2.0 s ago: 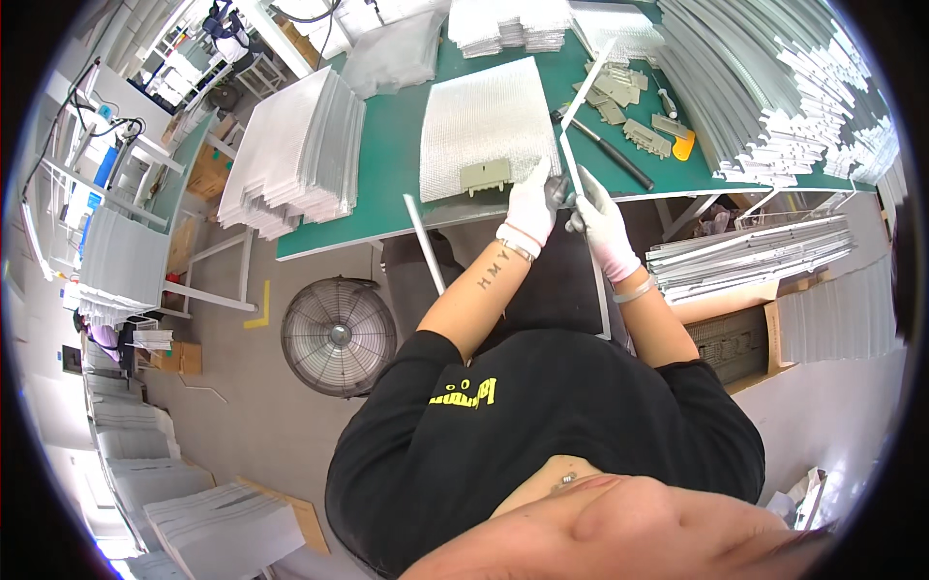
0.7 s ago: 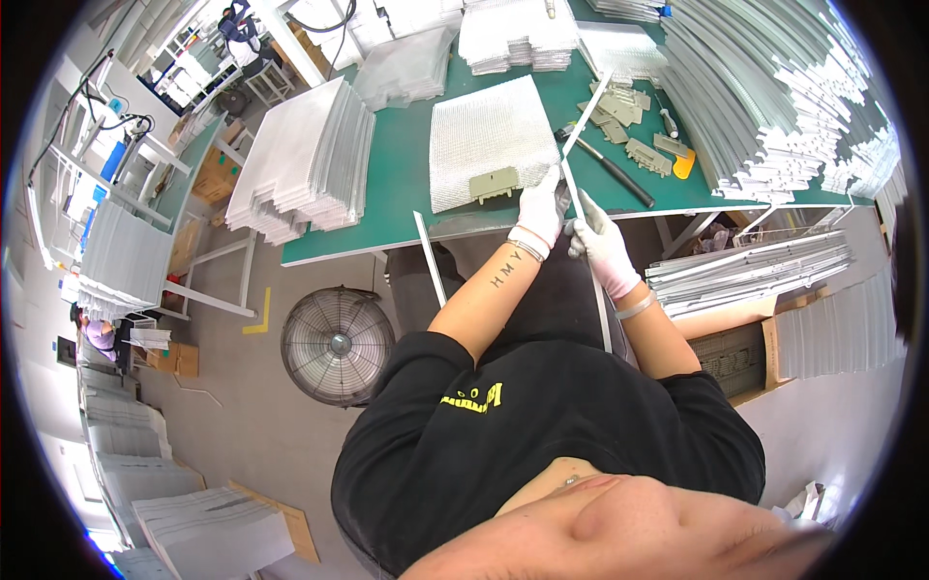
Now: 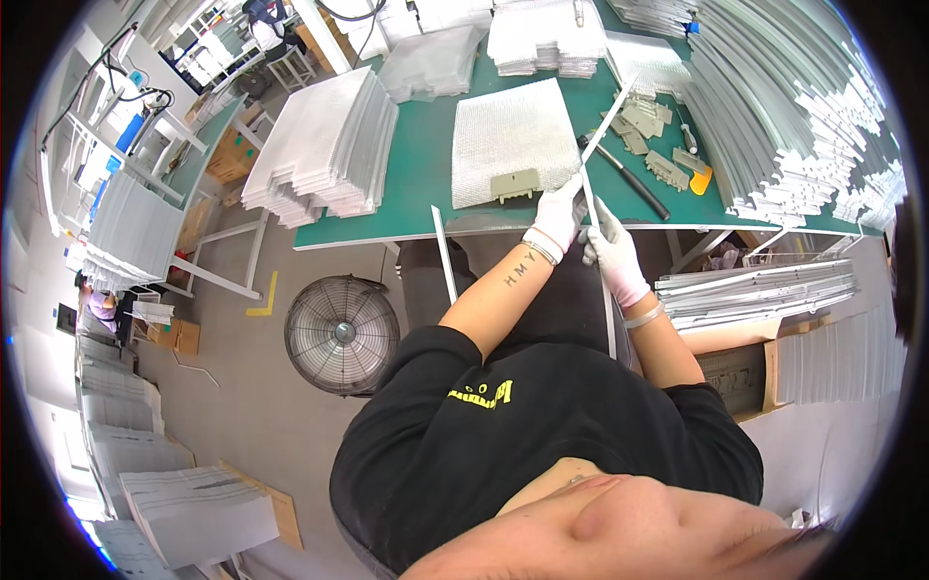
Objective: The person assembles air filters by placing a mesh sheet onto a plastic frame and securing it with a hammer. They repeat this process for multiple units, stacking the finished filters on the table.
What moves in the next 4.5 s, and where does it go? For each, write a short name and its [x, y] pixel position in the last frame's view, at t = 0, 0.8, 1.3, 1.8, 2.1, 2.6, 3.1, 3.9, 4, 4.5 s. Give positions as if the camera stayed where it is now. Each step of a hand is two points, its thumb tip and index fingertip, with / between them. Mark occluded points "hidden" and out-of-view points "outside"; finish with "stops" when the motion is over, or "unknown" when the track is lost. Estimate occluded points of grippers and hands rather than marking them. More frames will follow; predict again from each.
mesh filter panel with beige latch: [514, 142] [528, 150] [540, 127] [385, 10] outside [486, 57] [487, 75] [492, 98] [505, 133] [527, 248]
silver filter frame: [591, 207] [627, 241] [647, 251] [589, 167] [577, 140] [588, 99] [576, 107] [552, 86] [550, 94] [606, 184]
left hand: [575, 177]/[580, 174] [468, 189]/[481, 183] [476, 192]/[476, 172] [338, 154]/[345, 138] [413, 84]/[405, 77] [452, 153]/[443, 138] [426, 109]/[422, 96] [416, 116]/[417, 104] [428, 163]/[439, 149] [455, 226]/[471, 212]
right hand: [591, 227]/[593, 198] [597, 181]/[593, 174] [629, 179]/[618, 164] [539, 62]/[544, 70] [564, 57]/[573, 59] [559, 131]/[558, 118] [580, 75]/[578, 64] [598, 46]/[591, 49] [617, 84]/[617, 92] [646, 221]/[652, 218]

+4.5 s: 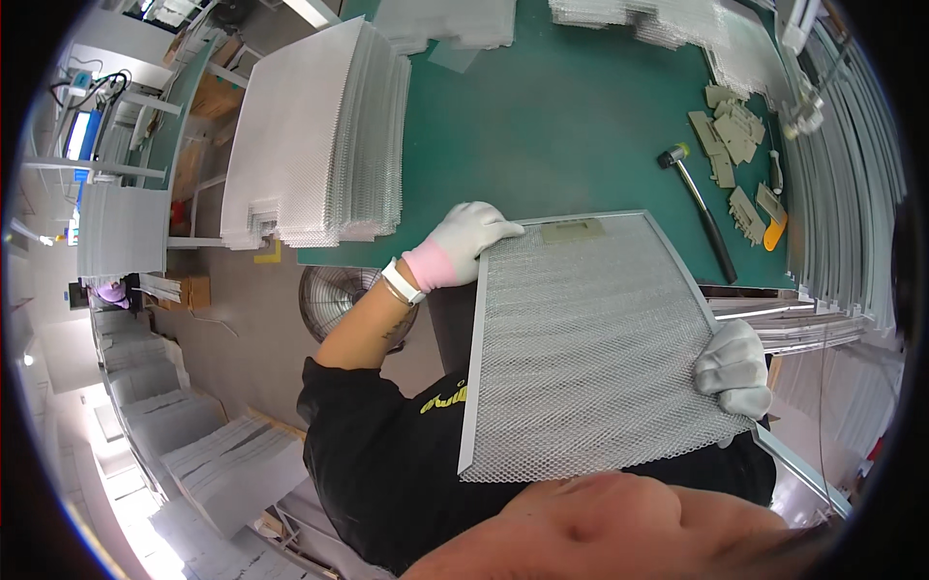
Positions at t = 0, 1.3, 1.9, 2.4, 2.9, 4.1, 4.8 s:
mesh filter panel with beige latch: [588, 348] [621, 214] [604, 205] [577, 193] [557, 208] [574, 197] [605, 292]
silver filter frame: [694, 287] [820, 198] [713, 228] [709, 231] [702, 258] [714, 243] [714, 284]
left hand: [494, 251]/[513, 232] [485, 277]/[461, 220] [462, 202]/[469, 197] [468, 164]/[454, 158] [450, 143]/[355, 103] [420, 123]/[338, 98] [457, 344]/[471, 304]
right hand: [718, 403]/[725, 390] [783, 191]/[760, 153] [765, 173]/[818, 108] [744, 160]/[698, 119] [650, 143]/[553, 98] [632, 132]/[530, 94] [742, 319]/[744, 269]

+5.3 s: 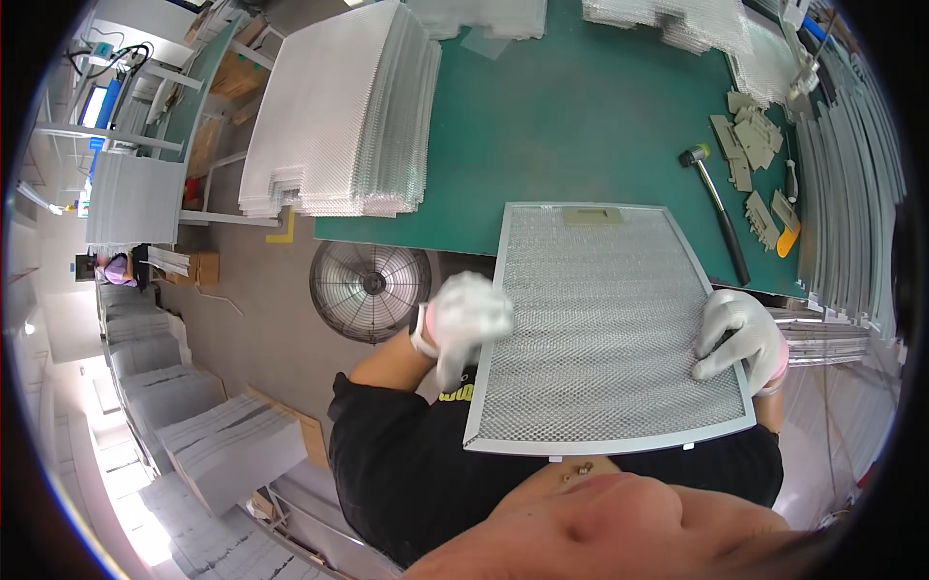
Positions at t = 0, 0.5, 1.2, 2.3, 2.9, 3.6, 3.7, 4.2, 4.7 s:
mesh filter panel with beige latch: [602, 322] [603, 325] [605, 325] [598, 122] [503, 107] [498, 101] [492, 99] [495, 110] [504, 124]
silver filter frame: [704, 283] [699, 275] [704, 281] [717, 165] [677, 161] [668, 153] [667, 151] [660, 165] [677, 133]
hammer with black handle: [720, 210] [720, 210] [720, 210] [720, 210] [753, 206] [738, 217] [754, 236] [671, 194] [873, 224]
left hand: [508, 361]/[520, 314] [521, 200]/[531, 196] [532, 200]/[538, 194] [467, 86]/[409, 36] [667, 132]/[679, 110] [654, 110]/[662, 93] [646, 106]/[655, 87] [644, 116]/[643, 97] [691, 152]/[659, 120]
right hand: [710, 393]/[699, 372] [714, 397]/[700, 371] [712, 388]/[699, 367] [741, 147]/[743, 111] [748, 220]/[738, 202] [737, 228]/[715, 209] [759, 240]/[743, 219] [672, 213]/[656, 211] [848, 247]/[878, 181]

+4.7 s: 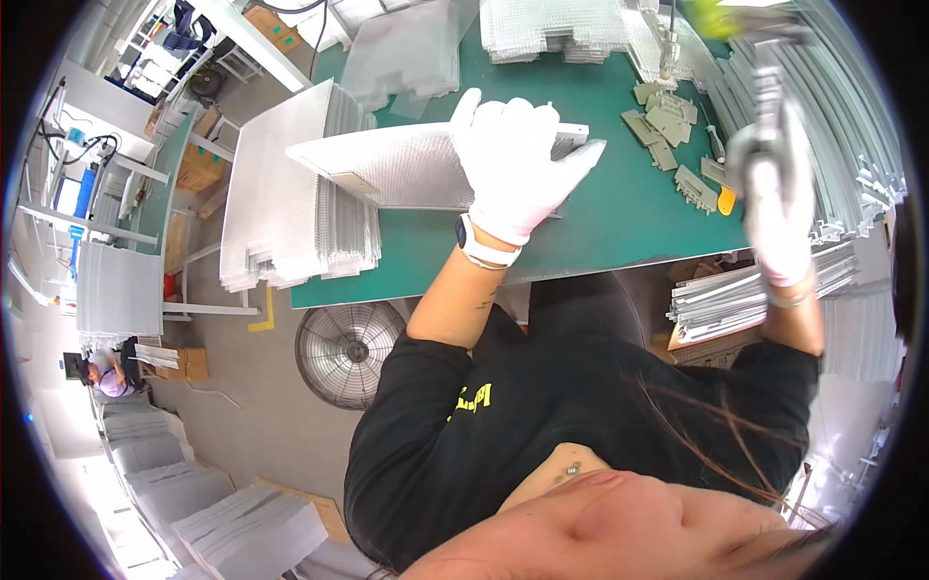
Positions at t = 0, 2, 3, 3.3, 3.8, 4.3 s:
mesh filter panel with beige latch: [428, 167] [431, 146] [426, 162] [424, 167] [485, 256] [556, 284]
silver filter frame: [573, 133] [432, 108] [407, 126] [398, 133] [547, 218] [633, 267]
hammer with black handle: [768, 123] [639, 197] stops
suspended electric screwdriver with feeder: hidden [582, 32] [482, 78] [529, 47] [567, 35] [584, 55]
left hand: [591, 145]/[554, 127] [593, 135]/[583, 123] [594, 152]/[584, 137] [580, 160]/[567, 157] [475, 372]/[475, 365] [532, 228]/[512, 223]

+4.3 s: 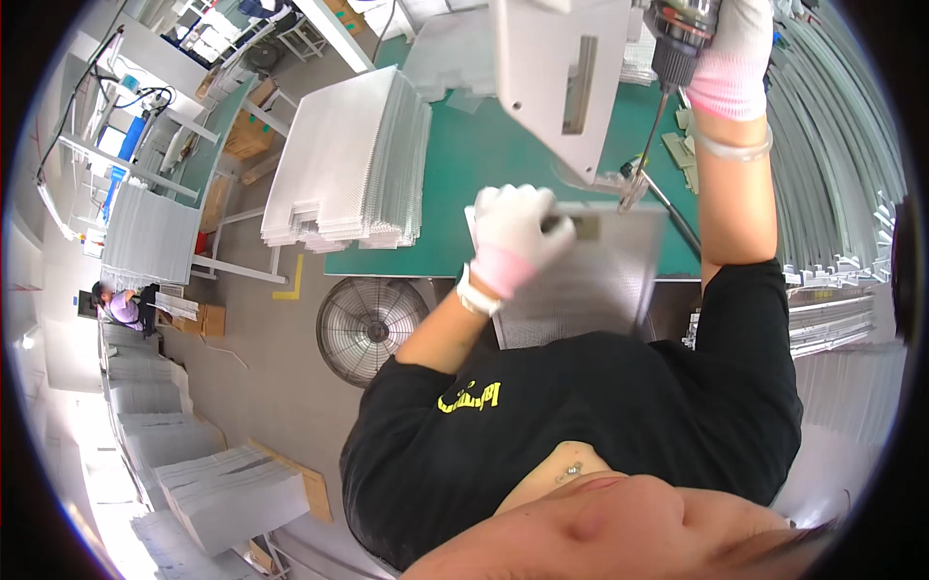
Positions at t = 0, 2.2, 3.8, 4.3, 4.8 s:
mesh filter panel with beige latch: [578, 283] [545, 212] hidden hidden hidden
silver filter frame: [652, 275] [641, 203] hidden hidden hidden
suspended electric screwdriver with feeder: [624, 72] hidden outside stops
flat notched mesh sheet: [328, 152] [328, 152] [238, 108] [518, 208] [501, 221]
left hand: [561, 227]/[543, 220] [569, 119]/[550, 92] [174, 167]/[190, 153] [508, 340]/[493, 306] [497, 289]/[498, 252]
right hand: outside [659, 55]/[649, 13] unknown

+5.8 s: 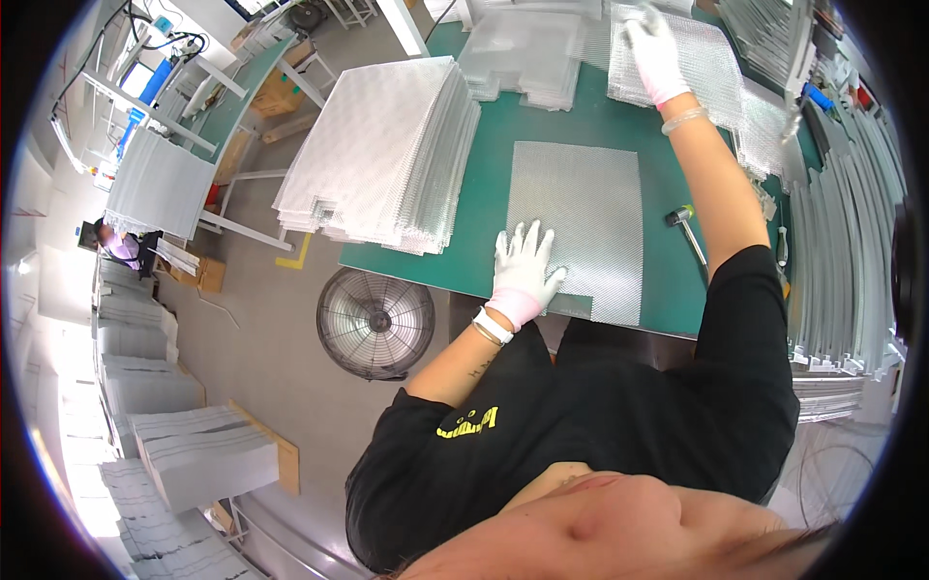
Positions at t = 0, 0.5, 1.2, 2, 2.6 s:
wavy notched mesh sheet: [682, 61] [595, 122] [578, 223] stops
left hand: [560, 271]/[546, 230] [459, 212]/[485, 192] [527, 272]/[506, 239] [523, 276]/[492, 239] [534, 276]/[521, 235]
right hand: [627, 25]/[630, 4] [690, 146]/[693, 104] [625, 266]/[646, 227] [623, 267]/[640, 234] [723, 75]/[738, 64]

